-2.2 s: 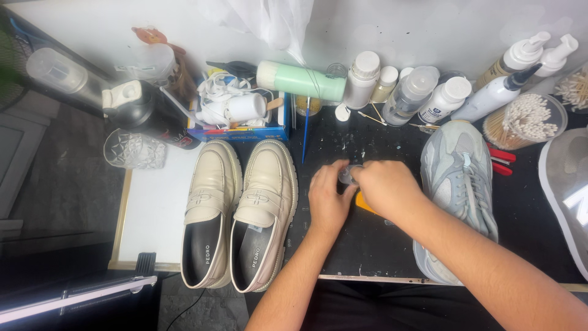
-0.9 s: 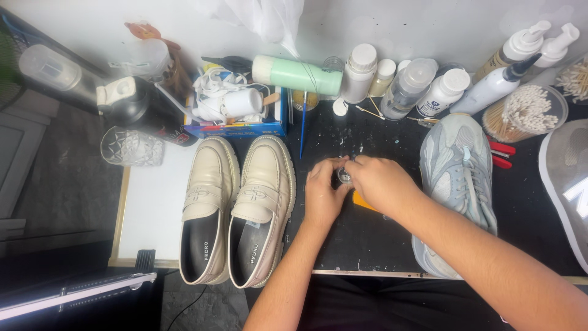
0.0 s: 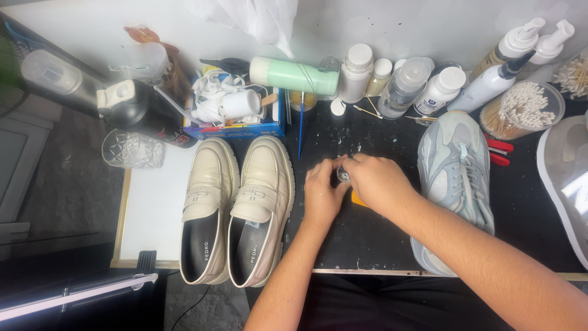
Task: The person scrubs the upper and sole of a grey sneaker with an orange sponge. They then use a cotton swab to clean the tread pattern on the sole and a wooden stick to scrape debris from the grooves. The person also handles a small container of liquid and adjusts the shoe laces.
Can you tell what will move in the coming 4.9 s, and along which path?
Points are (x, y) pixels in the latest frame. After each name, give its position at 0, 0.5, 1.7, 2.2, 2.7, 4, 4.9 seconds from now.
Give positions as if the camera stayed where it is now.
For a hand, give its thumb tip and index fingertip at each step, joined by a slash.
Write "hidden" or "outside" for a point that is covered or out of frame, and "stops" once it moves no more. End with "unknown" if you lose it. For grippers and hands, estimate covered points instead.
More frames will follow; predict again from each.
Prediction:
small clear plastic cup: (343, 174) (344, 174) (332, 131) (334, 167) hidden (327, 182) (331, 166)
red-handled thread snips: hidden hidden (380, 135) (385, 129) (394, 145) hidden (362, 166)
left hand: (353, 181)/(342, 165) (351, 182)/(340, 167) (342, 142)/(323, 123) (341, 180)/(325, 160) outside (312, 173)/(338, 168) (322, 176)/(322, 163)
right hand: (354, 175)/(352, 167) (352, 172)/(353, 167) (377, 135)/(390, 134) (382, 128)/(393, 128) (380, 146)/(387, 140) (340, 192)/(338, 183) (380, 174)/(382, 165)

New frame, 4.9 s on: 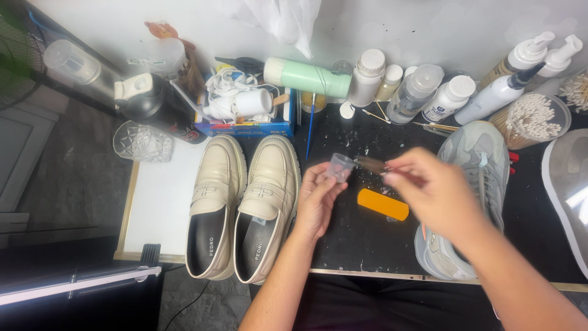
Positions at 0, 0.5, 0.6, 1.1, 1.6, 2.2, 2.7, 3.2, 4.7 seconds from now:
small clear plastic cup: (340, 167) (319, 136) (304, 128) (302, 128) (321, 124) stops
red-handled thread snips: (381, 168) (530, 201) (524, 203) (513, 206) (517, 205) (523, 205) stops
orange rectangular sponge: (383, 204) (383, 204) (383, 204) (383, 204) (383, 204) (360, 159) (366, 150) stops
light grey sneaker with tan sole: (469, 195) (469, 195) (469, 195) (469, 195) (471, 201) (451, 209) (417, 203) (395, 230) (381, 243)
thin blue brush: (311, 129) (311, 129) (311, 129) (311, 129) (313, 116) (304, 120) stops
round clear tub of cotton swabs: (529, 121) (529, 121) (529, 121) (529, 121) (529, 121) (529, 121) (529, 121) (529, 121) (436, 155)
round clear plastic lid: (538, 117) (538, 117) (538, 117) (538, 117) (538, 117) (538, 117) (538, 117) (538, 117) (441, 151)
left hand: (331, 177)/(331, 164) (325, 150)/(306, 123) (314, 144)/(292, 115) (313, 139)/(292, 116) (329, 135)/(311, 109) (357, 176)/(344, 155) (391, 230)/(382, 180) (355, 243)/(367, 216) (373, 204)/(370, 168)
right hand: (390, 178)/(392, 169) (518, 208)/(543, 198) (511, 214)/(530, 207) (505, 212)/(515, 207) (494, 189)/(505, 170) (466, 195)/(481, 172) (427, 197)/(446, 175) (430, 179)/(428, 146) (425, 173)/(464, 142)

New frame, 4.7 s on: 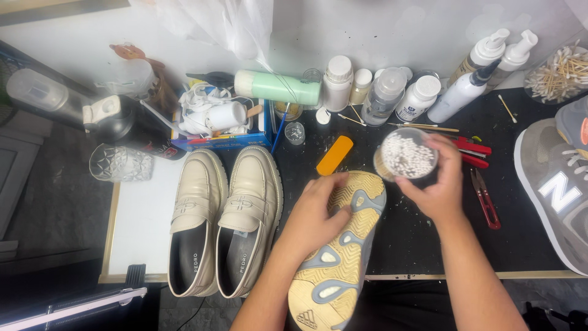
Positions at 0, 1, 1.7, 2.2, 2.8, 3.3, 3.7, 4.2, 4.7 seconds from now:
light grey sneaker with tan sole: (338, 250) (360, 241) stops
round clear plastic lid: (410, 153) (407, 150) (453, 119) (472, 108) stops
clear bottle cap: (391, 80) (391, 80) (391, 80) (392, 79) (390, 78) (411, 70) (406, 81) (405, 81) (402, 87)
left hand: (348, 209)/(343, 174) (395, 159)/(400, 128) (383, 158)/(386, 143) (385, 112)/(362, 75) (390, 108)/(373, 75) (396, 105)/(376, 66) (396, 108)/(369, 72) (394, 111)/(367, 78) (390, 113)/(366, 83)
right hand: (399, 175)/(432, 142) (389, 178)/(423, 135) (457, 133)/(450, 135) (380, 97)/(396, 69) (380, 87)/(391, 65) (394, 89)/(398, 69) (402, 86)/(402, 67) (393, 89)/(395, 73) (381, 94)/(384, 74)

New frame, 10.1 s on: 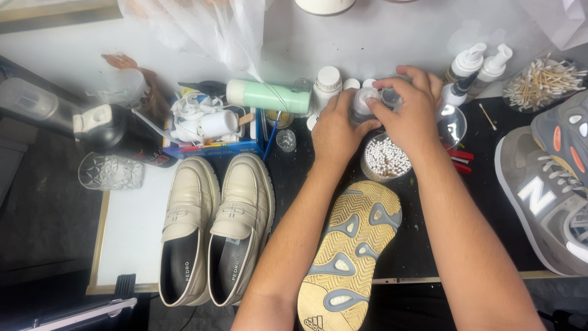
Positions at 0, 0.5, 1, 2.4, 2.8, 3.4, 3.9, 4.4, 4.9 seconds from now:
light grey sneaker with tan sole: (349, 256) (349, 256) (349, 256) (352, 251) (357, 237) (341, 258) (339, 265) (332, 267) (317, 259)
wooden cotton swab: hidden hidden hidden hidden hidden hidden hidden (408, 169) (395, 104)
left hand: (380, 127)/(354, 91) (360, 191)/(344, 177) (354, 236)/(338, 198) outside (355, 261)/(361, 232) (319, 252)/(325, 196) (323, 253)/(320, 201) (318, 236)/(322, 192) (292, 224)/(321, 184)
right hand: (370, 104)/(376, 87) (435, 190)/(438, 178) (400, 210)/(400, 202) (383, 204)/(389, 194) (388, 206)/(394, 196) (393, 180)/(393, 172) (385, 172)/(389, 169) (396, 168)/(403, 164) (414, 103)/(425, 103)

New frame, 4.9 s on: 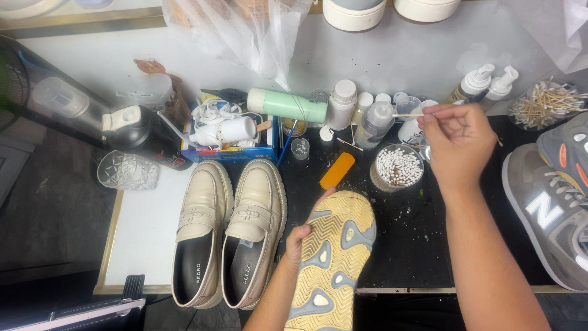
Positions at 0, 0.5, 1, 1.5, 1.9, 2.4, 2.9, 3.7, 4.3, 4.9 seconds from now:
light grey sneaker with tan sole: (331, 263) (331, 263) (337, 266) (338, 268) (341, 266) (341, 271) (352, 280) (345, 228) stops
wooden cotton swab: (411, 115) (401, 116) (356, 218) (359, 229) (355, 228) (367, 223) (412, 215) (425, 233) (413, 238) (409, 243)
left hand: (308, 227)/(334, 191) (304, 225)/(332, 189) (307, 243)/(325, 188) (308, 242)/(329, 190) (314, 242)/(328, 198) (352, 249)/(325, 198) (376, 266)/(367, 224) (339, 258)/(361, 196) (366, 273)/(370, 196) (369, 272)/(371, 196)
right hand: (429, 115)/(439, 115) (406, 115)/(414, 114) (355, 223)/(352, 217) (352, 233)/(351, 224) (350, 234)/(351, 227) (365, 230)/(365, 224) (415, 217)/(410, 217) (419, 236)/(419, 229) (410, 243)/(410, 237) (406, 248)/(405, 240)

